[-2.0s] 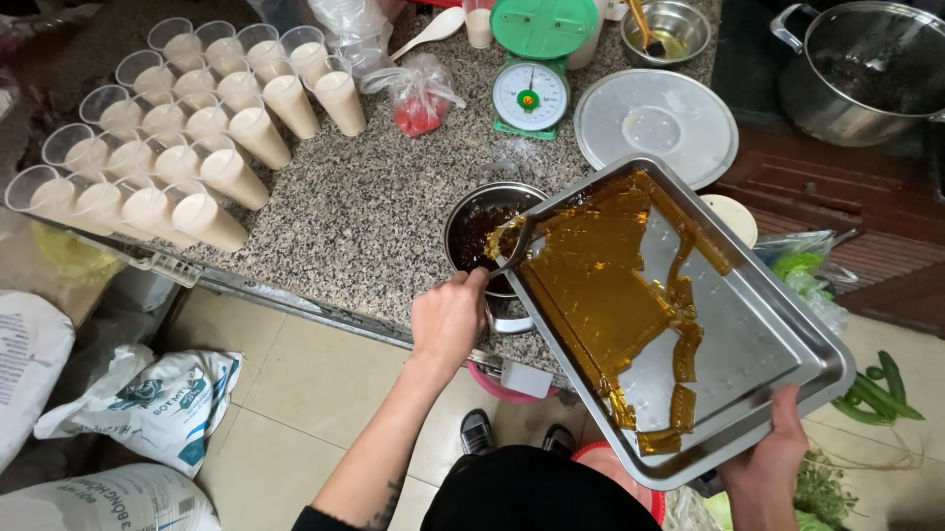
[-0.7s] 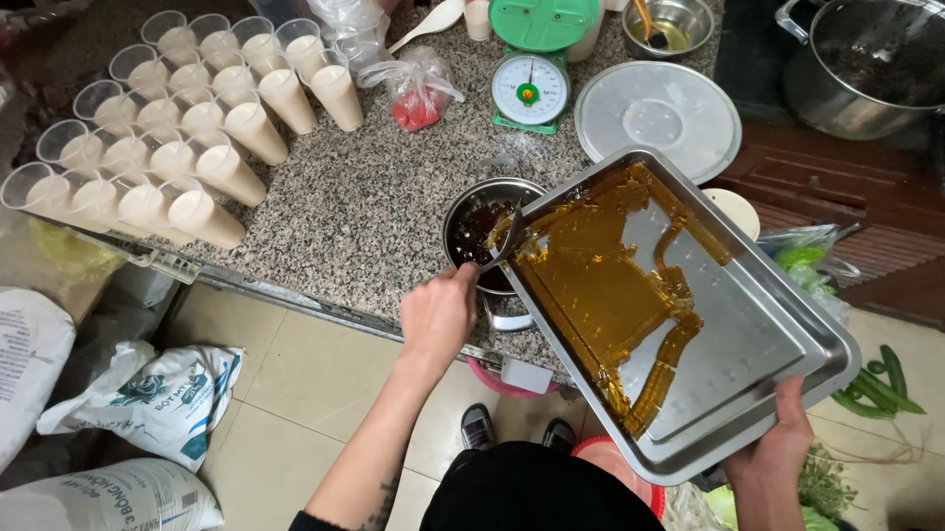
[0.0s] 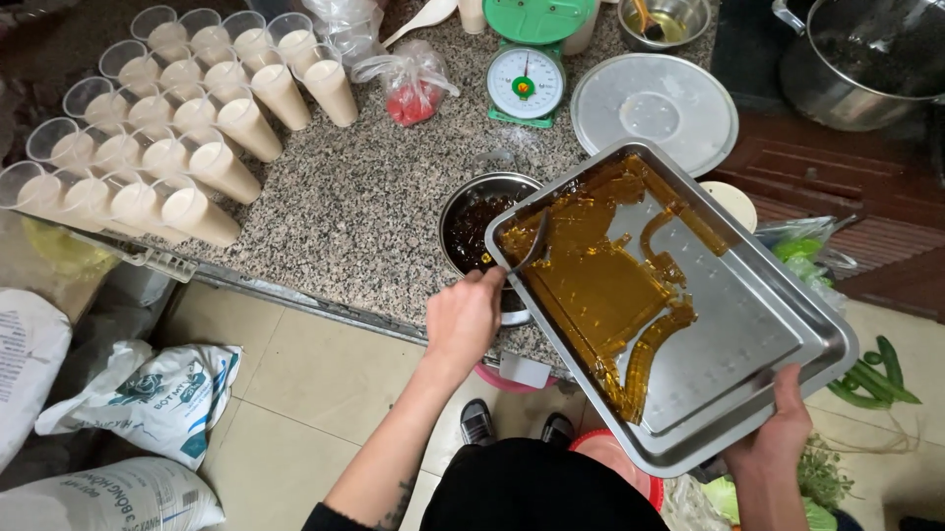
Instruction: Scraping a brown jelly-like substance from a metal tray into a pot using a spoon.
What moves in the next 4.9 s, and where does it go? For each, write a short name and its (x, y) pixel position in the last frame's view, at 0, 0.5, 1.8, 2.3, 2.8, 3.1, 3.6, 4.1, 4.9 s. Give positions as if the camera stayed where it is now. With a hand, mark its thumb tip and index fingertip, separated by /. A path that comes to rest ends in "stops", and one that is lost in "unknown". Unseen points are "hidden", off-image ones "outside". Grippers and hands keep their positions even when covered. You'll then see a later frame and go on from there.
metal spoon: (532, 249) (507, 244) (509, 245) (541, 242) (514, 242) (496, 238) (530, 243) (510, 241) (515, 248)
brown jelly: (595, 276) (594, 275) (595, 274) (592, 273) (592, 268) (588, 268) (585, 261) stops
left hand: (490, 282)/(502, 281) (467, 277)/(475, 276) (459, 278)/(476, 273) (496, 274)/(508, 264) (472, 276)/(481, 272) (455, 268)/(465, 263) (485, 276)/(501, 262) (460, 276)/(477, 267) (463, 286)/(482, 282)

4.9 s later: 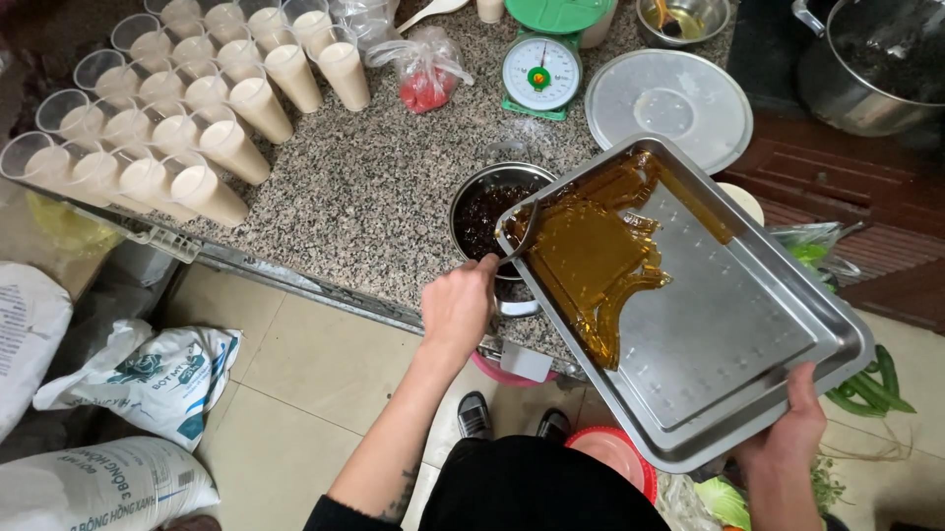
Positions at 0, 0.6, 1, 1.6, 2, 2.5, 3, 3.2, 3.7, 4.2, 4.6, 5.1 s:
metal spoon: (526, 239) (529, 232) (536, 240) (510, 231) (557, 240) (522, 237) (518, 227) (555, 244) (523, 240) (502, 223) (547, 244) (520, 235)
brown jelly: (591, 251) (587, 248) (589, 246) (585, 247) (588, 245) (585, 244) (583, 243) (586, 242) (583, 239) (579, 237) stops
left hand: (472, 275)/(491, 271) (492, 257)/(499, 254) (487, 273)/(503, 260) (465, 264)/(478, 255) (508, 271)/(519, 265) (473, 271)/(487, 257) (480, 255)/(487, 257) (517, 270)/(519, 265) (475, 270)/(488, 266) (469, 253)/(474, 250) (504, 275)/(508, 272) (487, 262)/(487, 258)

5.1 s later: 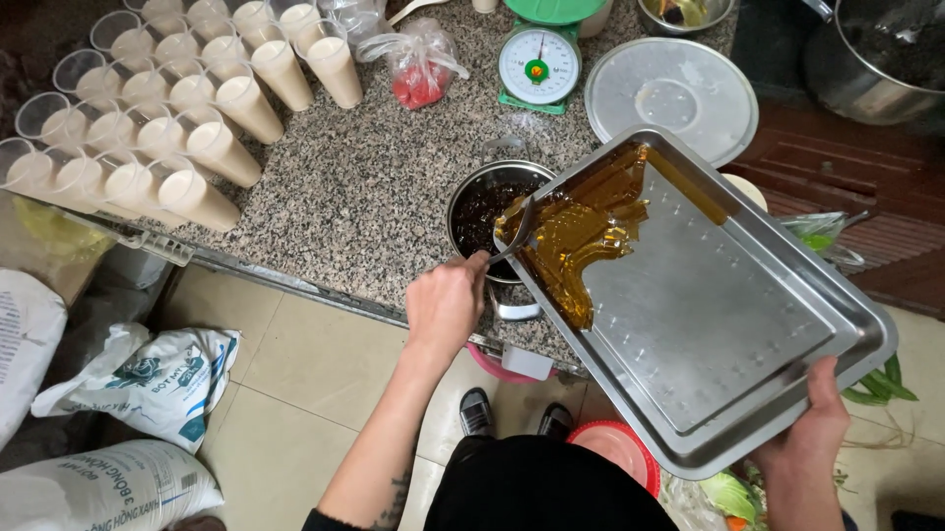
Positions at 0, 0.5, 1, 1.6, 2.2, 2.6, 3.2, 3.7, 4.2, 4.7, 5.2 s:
metal spoon: (518, 236) (519, 227) (532, 237) (504, 221) (527, 241) (521, 237) (550, 244) (524, 241) (504, 226) (536, 244) (521, 241)
left hand: (485, 265)/(485, 260) (481, 262)/(488, 260) (486, 265)/(494, 263) (469, 253)/(472, 248) (484, 266)/(491, 261) (481, 262)/(482, 257) (502, 270)/(505, 267) (477, 267)/(485, 257) (469, 254)/(472, 254) (492, 275)/(499, 271) (477, 268)/(485, 263)

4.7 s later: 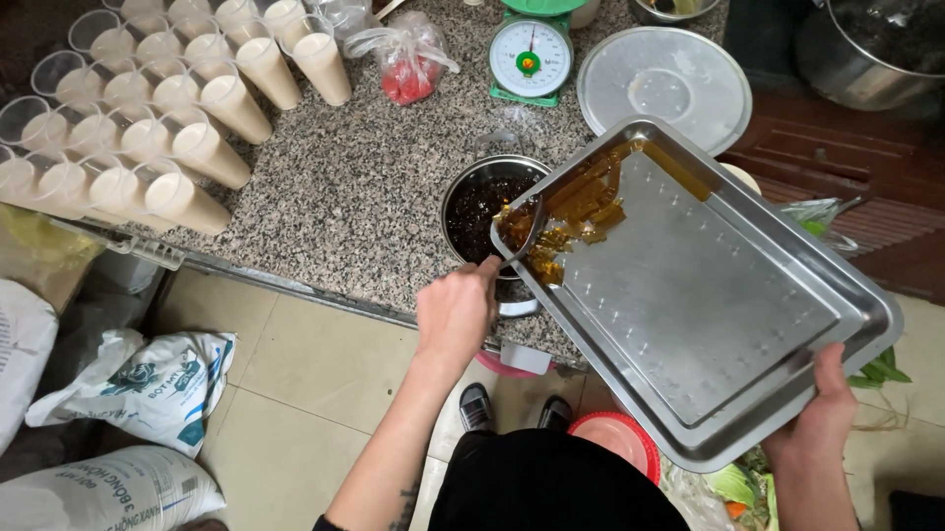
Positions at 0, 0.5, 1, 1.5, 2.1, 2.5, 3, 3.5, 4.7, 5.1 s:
metal spoon: (530, 239) (515, 236) (550, 239) (524, 235) (550, 240) (529, 239) (495, 228) (532, 235) (529, 237) (507, 226)
brown jelly: (570, 211) (565, 210) (575, 212) (571, 210) (569, 215) (563, 217) (556, 216) (557, 216) (550, 210) (544, 211)
left hand: (487, 271)/(494, 267) (471, 265)/(480, 260) (506, 269)/(508, 263) (480, 268)/(489, 259) (502, 268)/(508, 266) (482, 272)/(492, 258) (459, 259)/(464, 259) (494, 264)/(499, 260) (490, 267)/(492, 269) (470, 261)/(474, 258)
right hand: (834, 342)/(802, 334) (837, 339)/(808, 332) (857, 346)/(826, 336) stops

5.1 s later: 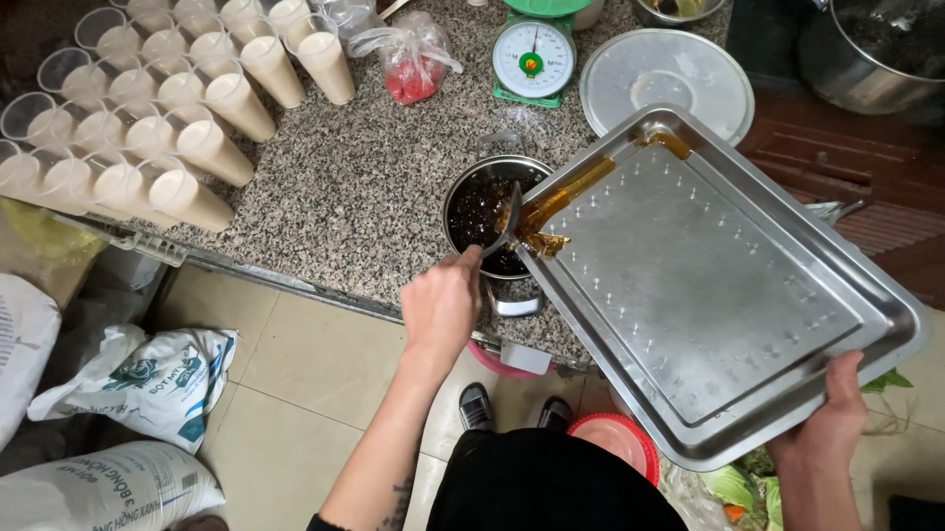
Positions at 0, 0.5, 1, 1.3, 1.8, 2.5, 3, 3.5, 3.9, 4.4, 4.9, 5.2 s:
rectangular metal tray: (715, 286) (714, 285) (713, 285) (714, 284) (715, 287) (719, 284) (731, 278) (740, 264) (747, 225) (742, 194) (733, 200) (747, 199)
metal spoon: (509, 226) (542, 239) (524, 231) (496, 221) (536, 235) (496, 227) (552, 234) (520, 228) (489, 228) (484, 230) (491, 222) (475, 217)
brown jelly: (546, 211) (550, 205) (555, 199) (555, 198) (563, 194) (555, 199) (565, 192) (550, 195) (540, 198) (530, 201) (504, 226) (504, 226)
left hand: (472, 260)/(477, 257) (504, 274)/(505, 267) (482, 260)/(486, 258) (465, 249)/(467, 251) (492, 266)/(500, 267) (460, 256)/(465, 249) (514, 263)/(518, 262) (476, 260)/(487, 259) (458, 265)/(464, 255) (453, 268)/(460, 257) (457, 257)/(465, 248) (444, 252)/(453, 242)
right hand: (854, 352)/(822, 340) (855, 354)/(822, 340) (852, 352)/(816, 336) (855, 351)/(821, 340) (855, 355)/(821, 343) (856, 352)/(821, 351) (881, 358)/(843, 359) (898, 344)/(848, 339) (916, 297)/(852, 291) (872, 278)/(878, 276) (875, 299)/(886, 285) (902, 320)/(899, 317)

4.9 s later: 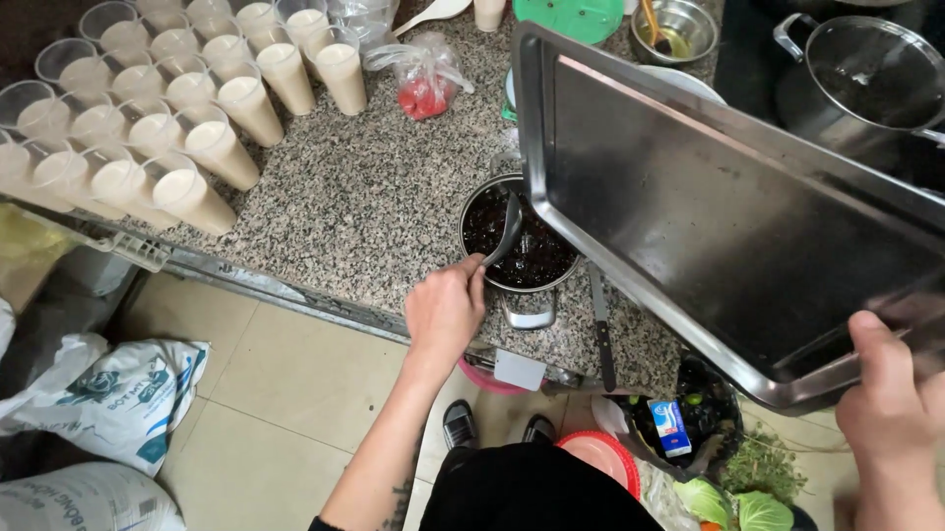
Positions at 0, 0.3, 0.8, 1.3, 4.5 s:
rectangular metal tray: (738, 224) (750, 223) (771, 248) (759, 296) outside
left hand: (475, 269)/(481, 260) (461, 263)/(468, 254) (467, 259)/(475, 249) (453, 262)/(470, 250) (686, 131)/(698, 110)
right hand: (870, 317)/(878, 305) (893, 336)/(888, 334) (901, 380)/(891, 368) (868, 391)/(882, 402) outside

